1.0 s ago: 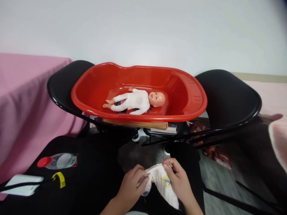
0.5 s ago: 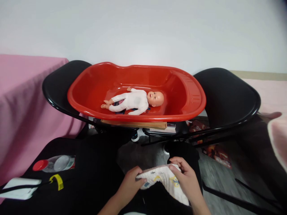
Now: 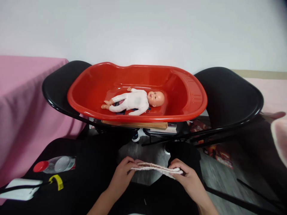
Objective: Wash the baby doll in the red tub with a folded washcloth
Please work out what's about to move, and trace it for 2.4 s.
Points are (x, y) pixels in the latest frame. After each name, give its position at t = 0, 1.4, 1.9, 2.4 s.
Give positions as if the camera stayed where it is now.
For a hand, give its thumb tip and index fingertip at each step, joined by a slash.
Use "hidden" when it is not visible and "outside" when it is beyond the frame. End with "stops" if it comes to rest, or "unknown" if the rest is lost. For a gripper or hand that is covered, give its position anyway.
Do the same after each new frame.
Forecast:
white patterned washcloth: (157, 168) (159, 172) (165, 166) (166, 177)
left hand: (135, 168)/(139, 170) (145, 176)/(144, 177) (164, 190)/(159, 154) (161, 179)/(151, 177)
right hand: (170, 171)/(169, 171) (175, 164)/(172, 165) (167, 173)/(170, 178) (163, 178)/(178, 184)

